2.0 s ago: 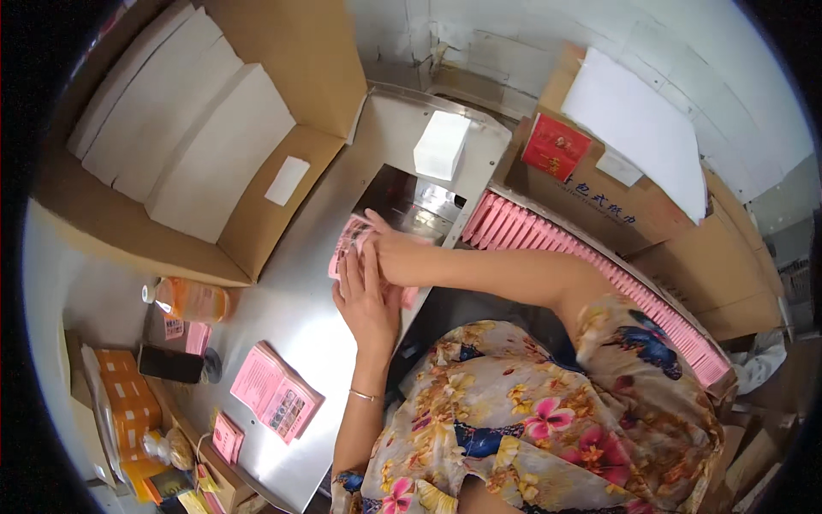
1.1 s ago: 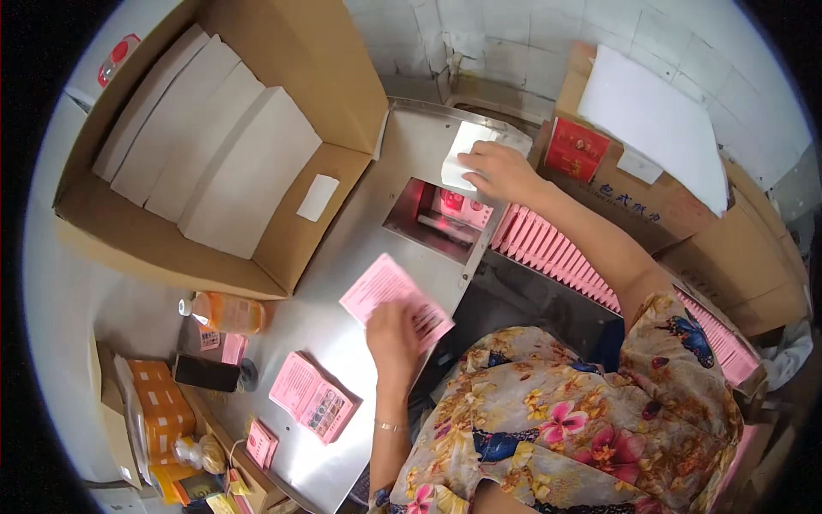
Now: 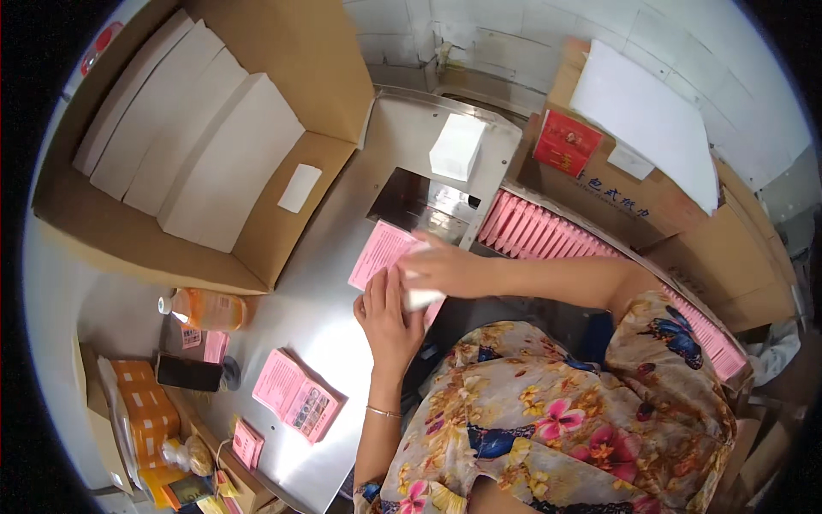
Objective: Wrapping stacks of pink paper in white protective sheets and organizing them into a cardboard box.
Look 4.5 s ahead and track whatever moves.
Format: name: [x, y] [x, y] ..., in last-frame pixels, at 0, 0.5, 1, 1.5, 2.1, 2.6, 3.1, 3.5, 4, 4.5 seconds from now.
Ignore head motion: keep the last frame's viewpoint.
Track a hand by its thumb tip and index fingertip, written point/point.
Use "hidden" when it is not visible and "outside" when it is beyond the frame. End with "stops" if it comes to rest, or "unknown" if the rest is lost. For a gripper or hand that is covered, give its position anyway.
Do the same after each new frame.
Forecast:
pink printed wrapper: hidden [297, 394] [397, 308] [396, 269] [399, 274] [397, 254] [451, 204] [451, 204] hidden hidden
pink printed wrapper: hidden hidden [297, 394] [297, 394] [297, 394] [297, 394] [300, 388] [394, 304] [396, 303] [385, 268]
white tissue bundle: [420, 279] [385, 269] hidden hidden hidden hidden hidden hidden hidden hidden
white tissue bundle: [457, 144] [457, 144] [459, 162] [427, 288] [406, 277] hidden hidden hidden hidden hidden
left hand: [414, 304]/[396, 270] [396, 295]/[377, 274] [401, 321]/[398, 302] [405, 302]/[385, 277] [423, 310]/[416, 298] [396, 348]/[386, 328] [305, 387]/[302, 388] [412, 313]/[411, 308] [394, 332]/[385, 306] [416, 295]/[384, 256]
right hand: [420, 287]/[405, 280] [421, 252]/[407, 245] [455, 177]/[445, 168] [432, 289]/[410, 293] [414, 284]/[398, 293] [408, 262]/[406, 261] [456, 196]/[441, 187] [453, 172]/[448, 165] [470, 150]/[443, 130] [393, 311]/[369, 295]

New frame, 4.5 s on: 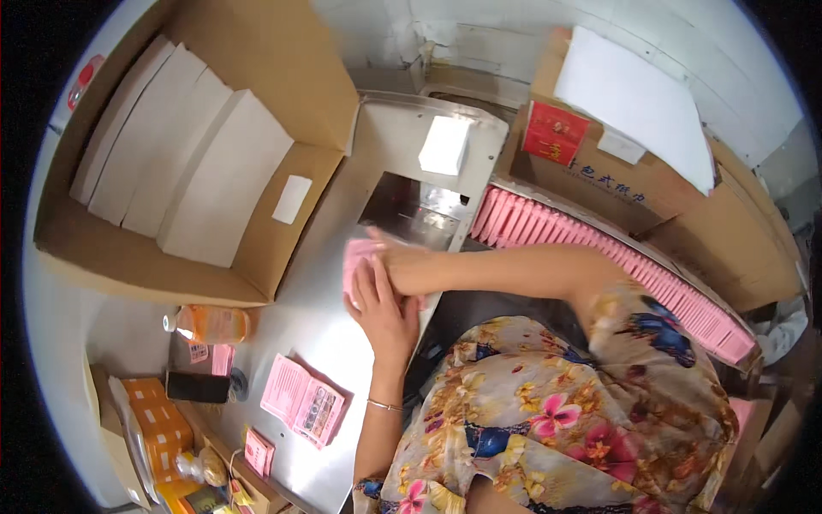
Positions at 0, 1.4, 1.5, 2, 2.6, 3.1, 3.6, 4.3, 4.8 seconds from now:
pink printed wrapper: [302, 400] [401, 297] [402, 296] [402, 298] [390, 264] [416, 228] [437, 202] hidden hidden
pink printed wrapper: hidden [302, 398] [302, 398] [302, 398] [302, 398] [302, 394] [392, 304] [393, 286] [366, 273]
white tissue bundle: [444, 143] [453, 158] [454, 157] [450, 159] hidden hidden hidden hidden hidden
white tissue bundle: hidden hidden hidden hidden [457, 149] [457, 149] [456, 156] [451, 201] hidden
left hand: [413, 294]/[378, 258] [404, 326]/[386, 302] [404, 325]/[386, 301] [405, 326]/[386, 304] [414, 288]/[383, 253] [312, 405]/[298, 397] [405, 308]/[401, 304] [409, 311]/[382, 289] [410, 288]/[369, 253]
right hand: [391, 311]/[366, 297] [448, 178]/[437, 165] [448, 180]/[437, 164] [450, 180]/[434, 162] [404, 271]/[389, 266] [437, 225]/[430, 223] [458, 170]/[448, 156] [463, 201]/[434, 189] [403, 275]/[369, 275]

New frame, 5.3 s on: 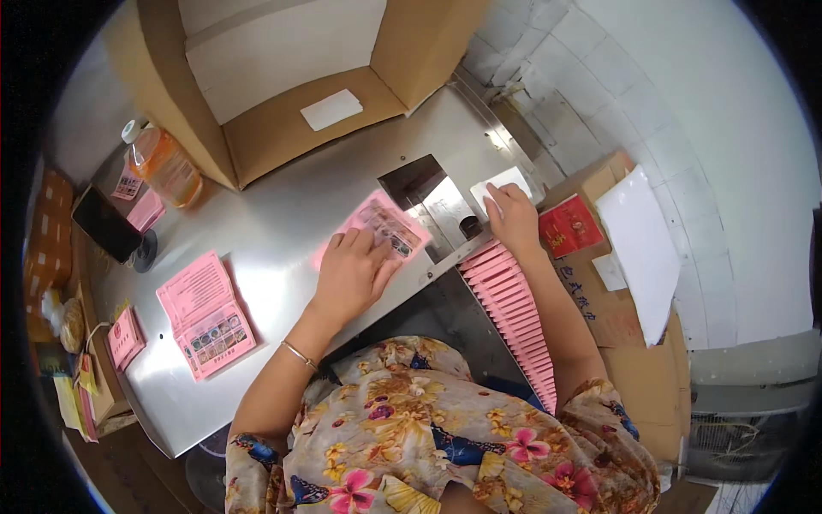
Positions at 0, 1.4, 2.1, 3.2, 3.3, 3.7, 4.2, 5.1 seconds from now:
pink printed wrapper: [375, 240] [370, 268] [385, 250] [448, 209] [448, 209] hidden hidden hidden
pink printed wrapper: [205, 315] [205, 315] [205, 315] [355, 280] [354, 279] [361, 277] [354, 232] hidden
pink printed wrapper: hidden hidden hidden [352, 227] [350, 224] [352, 217] [337, 251] [313, 316]
pink printed wrapper: hidden hidden hidden [202, 319] [202, 319] [202, 319] [202, 319] [293, 260]
white tissue bundle: [500, 190] [491, 195] [400, 258] hidden hidden hidden hidden hidden
white tissue bundle: hidden hidden hidden hidden hidden [484, 192] [484, 192] [481, 239]
left hand: [392, 259]/[389, 241] [361, 297]/[359, 279] [388, 286]/[387, 239] [367, 288]/[366, 282] [363, 293]/[363, 282] [353, 299]/[347, 265] [378, 280]/[375, 223] [313, 253]/[299, 251]
right hand: [490, 201]/[490, 184] [488, 201]/[487, 189] [404, 268]/[388, 255] [489, 200]/[489, 186] [487, 201]/[486, 187] [499, 192]/[495, 165] [355, 246]/[338, 232] [486, 244]/[474, 217]

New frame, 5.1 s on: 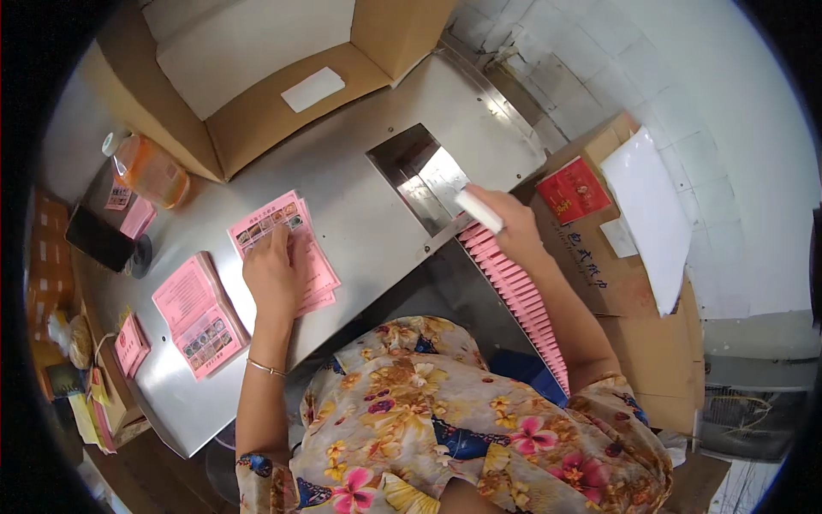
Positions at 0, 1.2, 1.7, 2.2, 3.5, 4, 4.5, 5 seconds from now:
pink printed wrapper: [284, 251] [288, 258] [288, 258] [288, 258] [288, 258] [311, 281] [319, 247] [379, 191]
white tissue bundle: [479, 211] [272, 213] [289, 208] [327, 193] [351, 228] [375, 185] [333, 247] hidden
single white folded tissue: [312, 89] [318, 94] [284, 207] hidden hidden hidden hidden hidden
left hand: [305, 241]/[291, 240] [279, 207]/[285, 194] [282, 196]/[298, 180] [316, 202]/[310, 177] [321, 246]/[322, 203] [314, 307]/[310, 287] [344, 280]/[309, 233] [364, 309]/[355, 265]
right hand: [485, 216]/[470, 189] [327, 87]/[327, 82] [282, 179]/[257, 147] [335, 206]/[333, 184] [348, 240]/[337, 211] [366, 200]/[364, 181] [349, 255]/[322, 247] [383, 206]/[369, 199]

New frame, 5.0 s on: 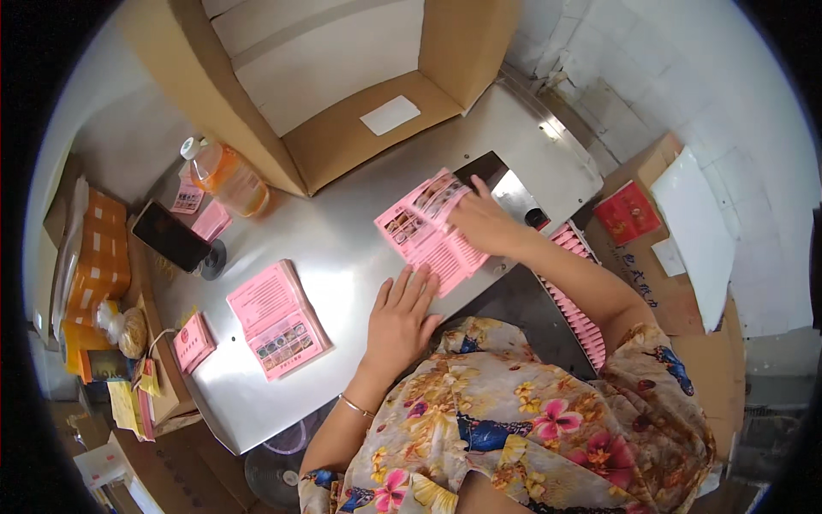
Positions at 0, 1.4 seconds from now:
left hand: [439, 318]/[433, 277] [299, 84]/[251, 96]
right hand: [456, 223]/[444, 217] [399, 55]/[414, 26]

